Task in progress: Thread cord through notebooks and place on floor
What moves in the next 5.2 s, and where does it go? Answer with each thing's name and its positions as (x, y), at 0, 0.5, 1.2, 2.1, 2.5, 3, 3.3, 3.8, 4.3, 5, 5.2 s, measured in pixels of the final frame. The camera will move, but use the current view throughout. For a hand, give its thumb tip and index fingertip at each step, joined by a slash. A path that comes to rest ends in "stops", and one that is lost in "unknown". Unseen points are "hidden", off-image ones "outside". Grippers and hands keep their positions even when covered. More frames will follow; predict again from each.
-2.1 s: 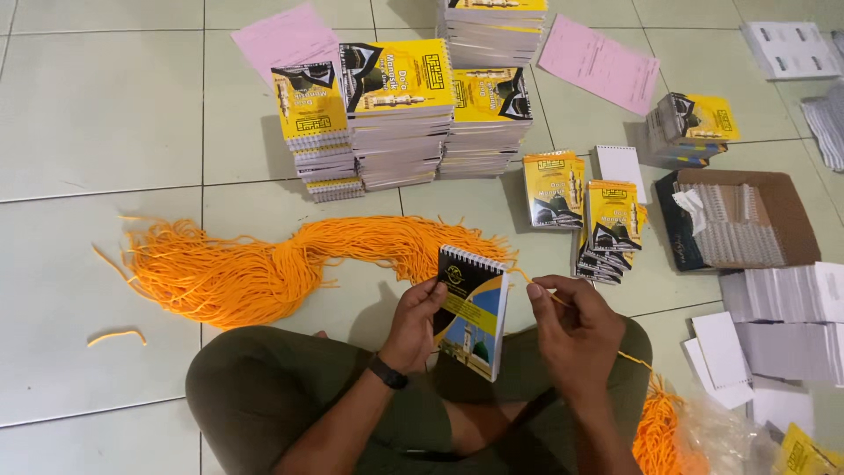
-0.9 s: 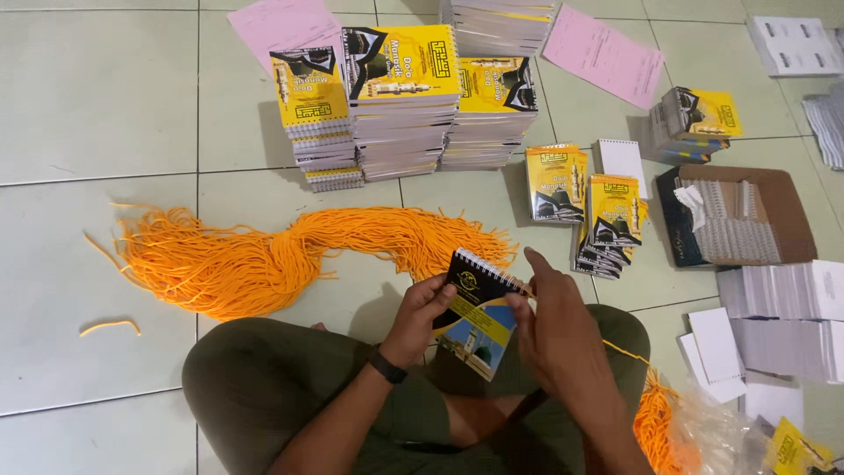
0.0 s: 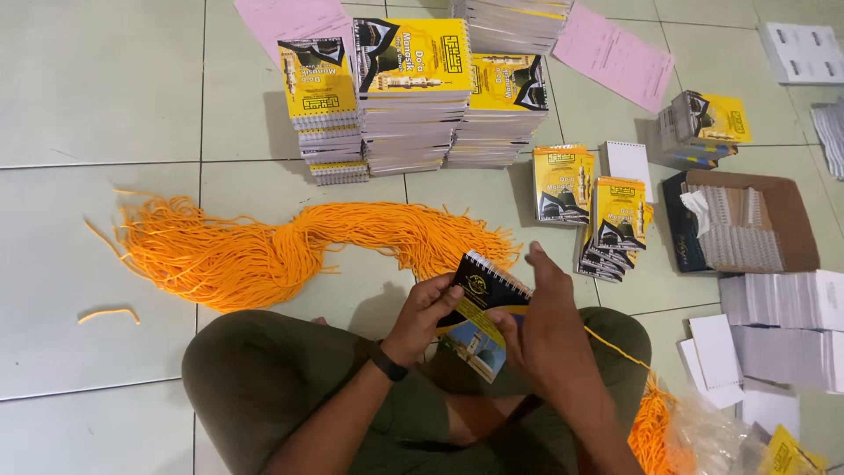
small spiral notebook with yellow and black-blue covers: (479, 318) (475, 316) (475, 315) (471, 312) (471, 315) (432, 330) (409, 301) (401, 311) stops
single orange cord: (530, 293) (544, 301) (538, 301) (544, 300) (539, 302) (500, 298) (388, 248) (395, 253) (458, 274) (443, 261) (441, 265)
left hand: (458, 293)/(465, 273) (456, 290)/(473, 285) (455, 287)/(472, 283) (457, 288)/(466, 296) (459, 289)/(459, 303) (442, 268)/(457, 262) (289, 165)/(300, 158) (159, 161)/(165, 144) (439, 237)/(436, 233) (441, 246)/(451, 241) (442, 242)/(453, 240)
right hand: (496, 311)/(532, 252) (554, 312)/(555, 255) (548, 302)/(549, 299) (556, 298)/(560, 260) (502, 313)/(543, 255) (491, 301)/(493, 270) (443, 262)/(440, 253) (608, 279)/(600, 270) (479, 281)/(476, 278) (453, 251)/(448, 250) (451, 260)/(446, 259)

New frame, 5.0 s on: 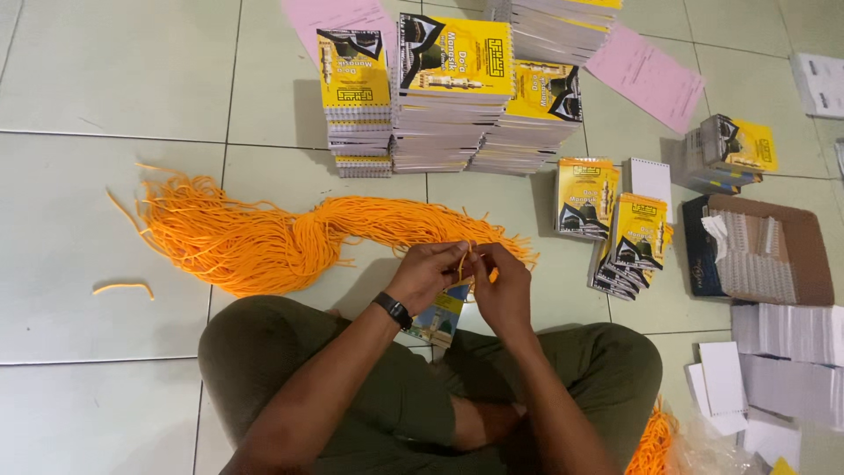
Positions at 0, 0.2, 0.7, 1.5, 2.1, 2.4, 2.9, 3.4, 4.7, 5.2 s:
single orange cord: (464, 264) (462, 267) (464, 269) (468, 277) (473, 291) (485, 274) (473, 285) (466, 269) (474, 266) (484, 265)
left hand: (463, 248)/(472, 244) (464, 245)/(474, 243) (455, 233)/(465, 235) (461, 235)/(473, 237) (479, 280)/(480, 293) (477, 262)/(480, 263) (465, 261)/(468, 273) (469, 262)/(448, 284) (473, 258)/(474, 258) (481, 262)/(482, 257)
right hand: (476, 254)/(471, 253) (473, 264)/(468, 262) (476, 293)/(476, 295) (481, 298)/(470, 288) (479, 287)/(480, 277) (508, 256)/(508, 252) (485, 277)/(479, 278) (478, 262)/(472, 264) (479, 263)/(479, 258) (495, 258)/(481, 264)

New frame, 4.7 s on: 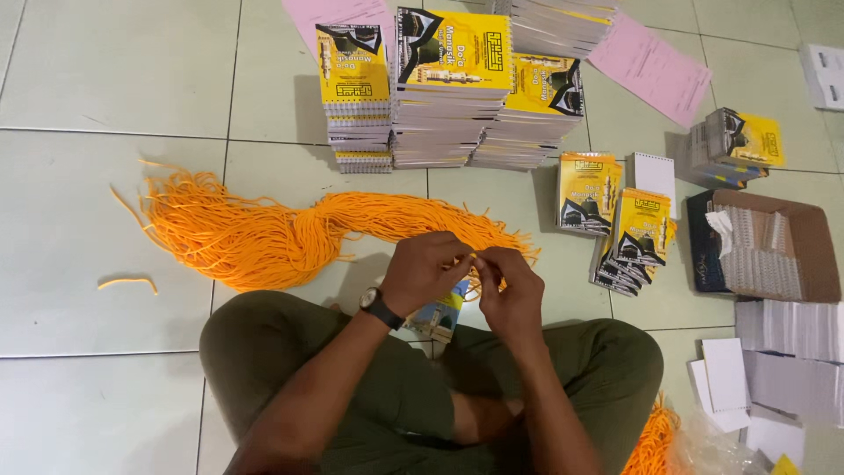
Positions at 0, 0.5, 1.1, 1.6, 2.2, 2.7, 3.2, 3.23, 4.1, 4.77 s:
small spiral notebook with yellow and black-blue covers: (437, 313) (437, 313) (437, 313) (437, 313) (437, 313) (450, 301) (429, 262) (423, 271) (429, 370) (490, 461)
single orange cord: (473, 261) (483, 260) (474, 267) (475, 278) (494, 295) (603, 255) (629, 244) (629, 243) (546, 227) (510, 380)
left hand: (472, 253)/(474, 253) (480, 257)/(482, 252) (470, 252)/(468, 253) (474, 269)/(477, 260) (488, 293)/(480, 295) (465, 276)/(439, 234) (422, 249)/(416, 236) (418, 254)/(415, 242) (437, 304)/(430, 329) (508, 385)/(502, 398)
right hand: (479, 258)/(478, 253) (495, 253)/(481, 259) (478, 257)/(475, 256) (483, 268)/(479, 273) (504, 275)/(499, 297) (735, 222)/(729, 207) (816, 246)/(812, 248) (778, 254)/(783, 253) (712, 152)/(719, 127) (499, 245)/(495, 252)

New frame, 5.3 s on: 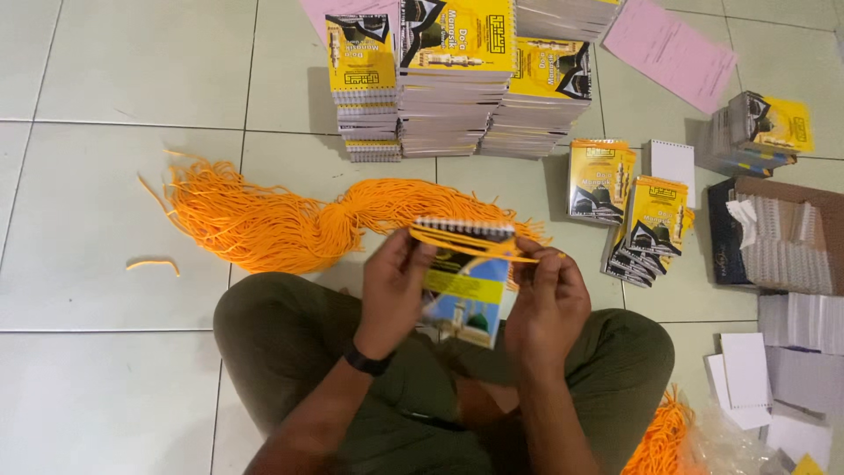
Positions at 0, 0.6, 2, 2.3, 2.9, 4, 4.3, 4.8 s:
small spiral notebook with yellow and black-blue covers: (462, 282) (473, 295) (473, 331) (467, 329) (479, 337) (470, 308) (484, 311) (498, 285)
single orange cord: (468, 245) (476, 277) (474, 285) (470, 282) (477, 280) (465, 252) (482, 254) (497, 229)
left hand: (415, 250)/(423, 229) (467, 258)/(475, 237) (456, 292)/(467, 276) (458, 291)/(453, 272) (469, 291)/(474, 294) (438, 267)/(441, 246) (444, 278)/(447, 254) (460, 243)/(464, 225)
right hand: (554, 259)/(535, 266) (493, 266)/(486, 263) (484, 296)/(475, 292) (469, 306)/(479, 299) (484, 287)/(491, 293) (490, 297)/(511, 266) (511, 300)/(525, 260) (529, 297)/(541, 254)

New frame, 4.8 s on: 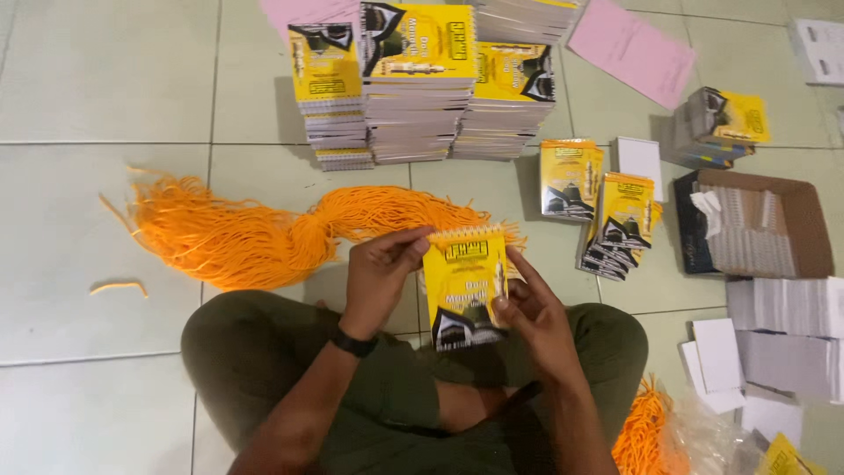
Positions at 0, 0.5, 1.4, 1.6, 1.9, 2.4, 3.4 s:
small spiral notebook with yellow and black-blue covers: (467, 288) (639, 198) (662, 255) stops
single orange cord: (462, 232) (646, 181) (646, 185) (646, 185) (646, 185) (646, 185) hidden
small bundle of orange cords: (644, 430) (644, 430) (644, 430) (644, 430) (673, 446) (657, 459) (507, 152)
left hand: (427, 248)/(431, 230) (373, 233)/(371, 216) (382, 202)/(392, 191) (382, 216)/(387, 201) (379, 212)/(386, 201) (388, 215)/(387, 200) (458, 292)/(471, 234)
right hand: (500, 297)/(509, 253) (652, 226)/(665, 221) (658, 389)/(658, 391) (655, 382)/(659, 386) (657, 371)/(660, 374) (616, 430)/(631, 393) (534, 100)/(564, 59)

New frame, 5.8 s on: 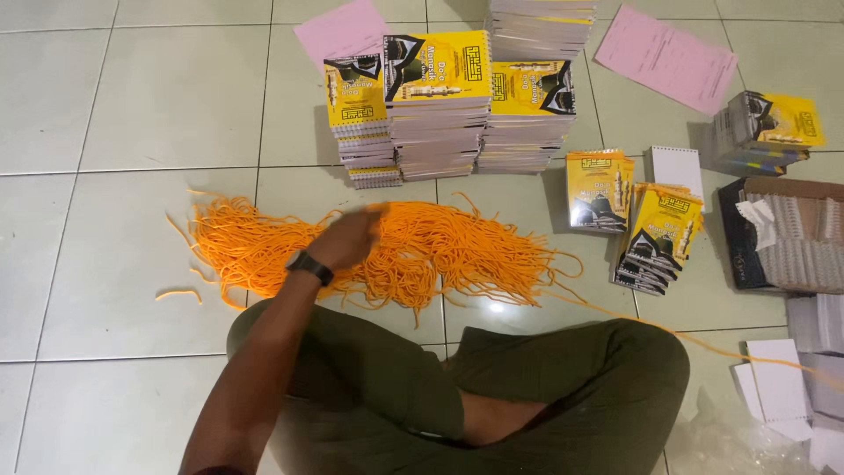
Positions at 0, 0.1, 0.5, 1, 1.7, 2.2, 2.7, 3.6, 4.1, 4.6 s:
single orange cord: hidden (684, 355) (528, 305) (534, 307) (501, 320) (495, 325) (516, 352) (509, 357) (516, 357) (489, 340)
small spiral notebook with yellow and black-blue covers: (355, 90) (355, 90) (430, 79) (444, 307) (463, 354) (466, 367) (467, 372) stops
left hand: (378, 224)/(385, 207) (383, 174)/(390, 145) (435, 103)/(451, 75) (419, 295)/(430, 292) (434, 341)/(443, 318) (441, 348)/(440, 345) (432, 356)/(429, 334) (428, 359)/(430, 329) (427, 361)/(420, 326) (433, 359)/(436, 345)

